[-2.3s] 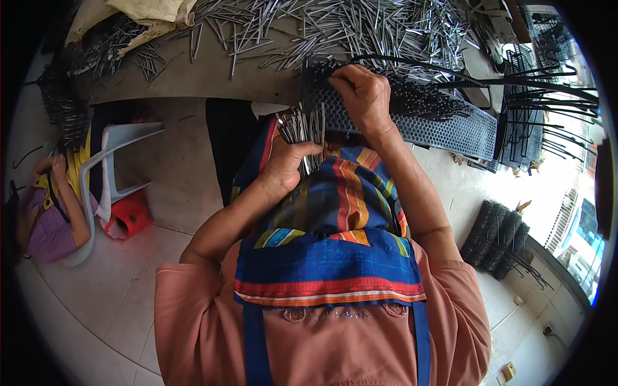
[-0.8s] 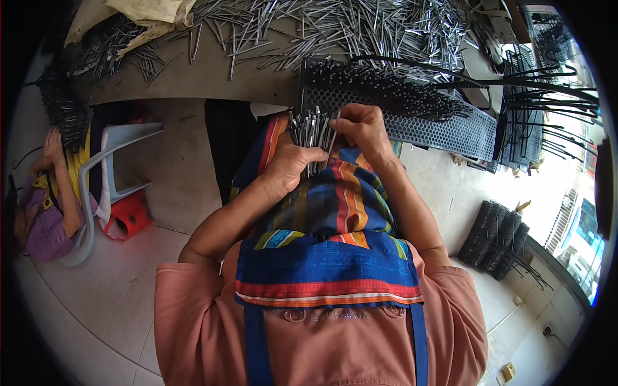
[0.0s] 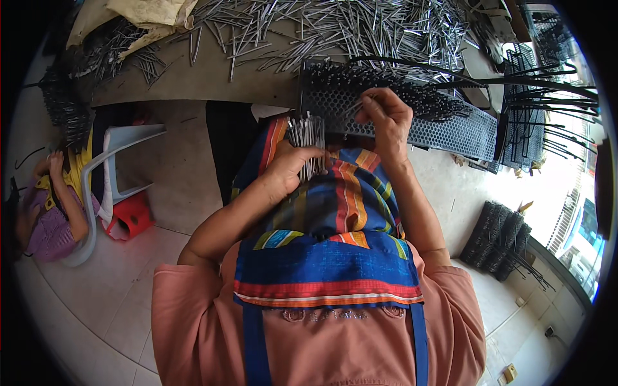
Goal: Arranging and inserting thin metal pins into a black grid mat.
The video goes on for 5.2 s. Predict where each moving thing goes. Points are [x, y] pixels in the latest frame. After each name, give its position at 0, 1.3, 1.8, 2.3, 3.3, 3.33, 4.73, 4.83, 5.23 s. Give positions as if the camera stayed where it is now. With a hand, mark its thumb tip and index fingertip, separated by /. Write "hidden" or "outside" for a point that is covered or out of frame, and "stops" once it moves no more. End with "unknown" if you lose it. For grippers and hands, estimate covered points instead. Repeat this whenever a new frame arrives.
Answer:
bundle of thin metal pins: [308, 141] [311, 136] [313, 137] [321, 142] [320, 138] [320, 138] [322, 140] [322, 138] [319, 134]
left hand: [323, 152]/[324, 140] [325, 151]/[330, 133] [326, 154]/[331, 133] [334, 159]/[338, 142] [333, 154]/[337, 141] [333, 153]/[337, 141] [336, 154]/[339, 146] [335, 153]/[339, 145] [333, 149]/[337, 140]
right hand: [366, 99]/[361, 96] [348, 92]/[349, 84] [351, 102]/[351, 95] [342, 131]/[343, 133] [364, 98]/[366, 91] [364, 97]/[366, 90] [376, 97]/[378, 92] stops

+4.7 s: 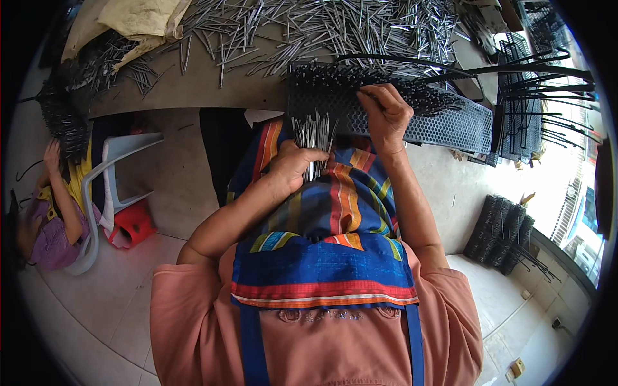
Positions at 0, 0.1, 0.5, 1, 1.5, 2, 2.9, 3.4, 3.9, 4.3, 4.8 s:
bundle of thin metal pins: [313, 141] [312, 140] [309, 135] [316, 135] [313, 138] [313, 138] [311, 137] [287, 140] stops
left hand: [327, 155]/[330, 146] [326, 154]/[330, 146] [323, 150]/[327, 141] [331, 151]/[335, 139] [327, 151]/[329, 145] [328, 150]/[331, 145] [323, 153]/[329, 139] [304, 148]/[304, 141] [302, 148]/[301, 138] stops
right hand: [364, 95]/[365, 90] [363, 95]/[364, 90] [364, 92]/[366, 87] [355, 114]/[356, 111] [385, 98]/[387, 95] [381, 96]/[383, 91] [363, 108]/[366, 107] [338, 101]/[338, 100] [313, 93]/[314, 88] [301, 91]/[301, 86] [301, 94]/[301, 89]

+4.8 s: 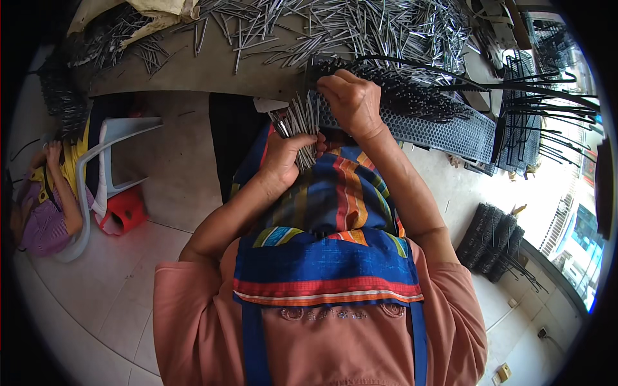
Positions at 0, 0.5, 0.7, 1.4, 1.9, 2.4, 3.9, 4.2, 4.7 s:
left hand: [314, 137]/[315, 128] [321, 138]/[324, 128] [320, 141]/[322, 138] [325, 146]/[324, 137] [322, 146]/[322, 133] [313, 140]/[313, 131] [317, 136]/[319, 126] [314, 138]/[316, 132] [315, 137]/[316, 132]
right hand: [321, 87]/[321, 82] [334, 117]/[335, 119] [356, 88]/[357, 86] [352, 90]/[354, 85] [344, 93]/[345, 86] [335, 91]/[335, 82] [340, 111]/[348, 104] [341, 91]/[344, 87] [340, 94]/[344, 90]

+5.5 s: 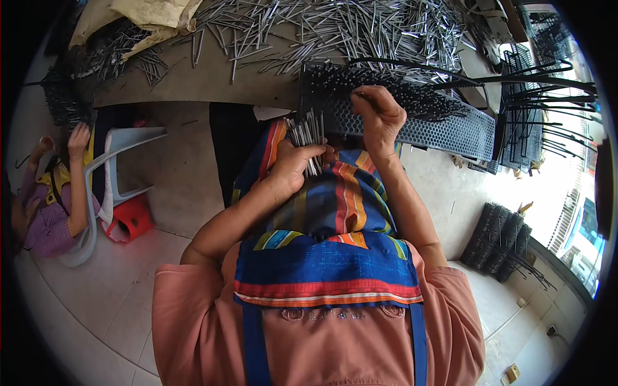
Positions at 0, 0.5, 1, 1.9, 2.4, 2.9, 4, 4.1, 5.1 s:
bundle of thin metal pins: [308, 138] [312, 138] [312, 138] [313, 140] [311, 141] [310, 140] [321, 144] stops
left hand: [323, 147]/[323, 139] [325, 148]/[327, 140] [325, 150]/[329, 143] [332, 147]/[334, 137] [326, 150]/[328, 144] [325, 149]/[328, 145] [337, 154]/[339, 142] [336, 156]/[339, 144] [345, 146]/[346, 138]
right hand: [357, 97]/[358, 93] [346, 98]/[347, 91] [346, 97]/[345, 86] [348, 123]/[351, 122] [375, 97]/[377, 94] [367, 96]/[370, 92] [383, 103]/[383, 101] [387, 100]/[387, 97] [353, 130]/[352, 132]

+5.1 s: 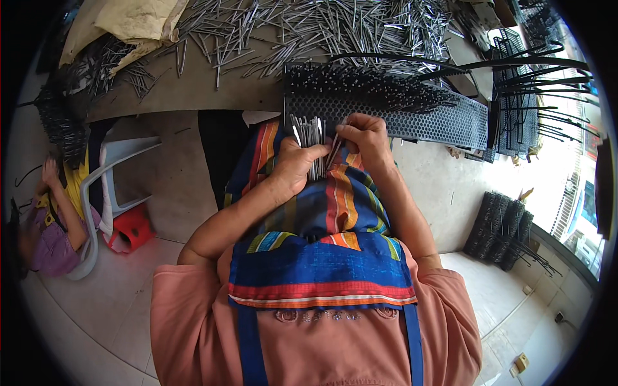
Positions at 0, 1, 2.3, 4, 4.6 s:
bundle of thin metal pins: [310, 143] [308, 142] [322, 146] [291, 152] [284, 146]
left hand: [331, 145]/[332, 136] [323, 150]/[326, 145] [333, 156]/[336, 151] [304, 159]/[306, 150] [299, 152]/[299, 145]
right hand: [339, 128]/[338, 129] [365, 101]/[367, 96] [387, 100]/[391, 98] [317, 96]/[317, 92] [308, 96]/[306, 89]

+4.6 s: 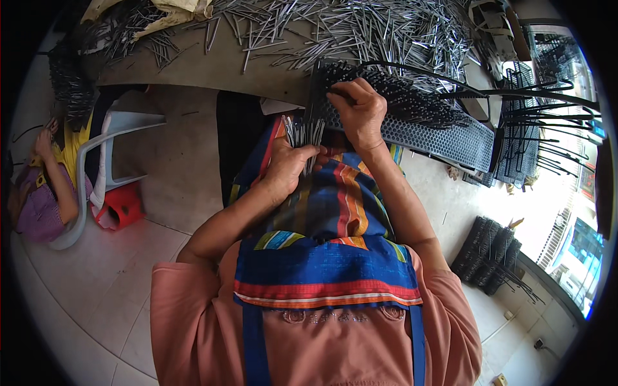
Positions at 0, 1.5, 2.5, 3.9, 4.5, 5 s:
bundle of thin metal pins: [305, 140] [310, 139] [312, 139] [315, 140] stops
left hand: [319, 147]/[320, 141] [325, 145]/[326, 140] [326, 148]/[329, 142] [331, 147]/[333, 138] [333, 142]/[334, 135] [336, 146]/[340, 137]
right hand: [338, 95]/[338, 88] [350, 95]/[351, 90] [348, 98]/[348, 90] [370, 100]/[370, 96] [360, 102]/[362, 96] [367, 117]/[366, 116]

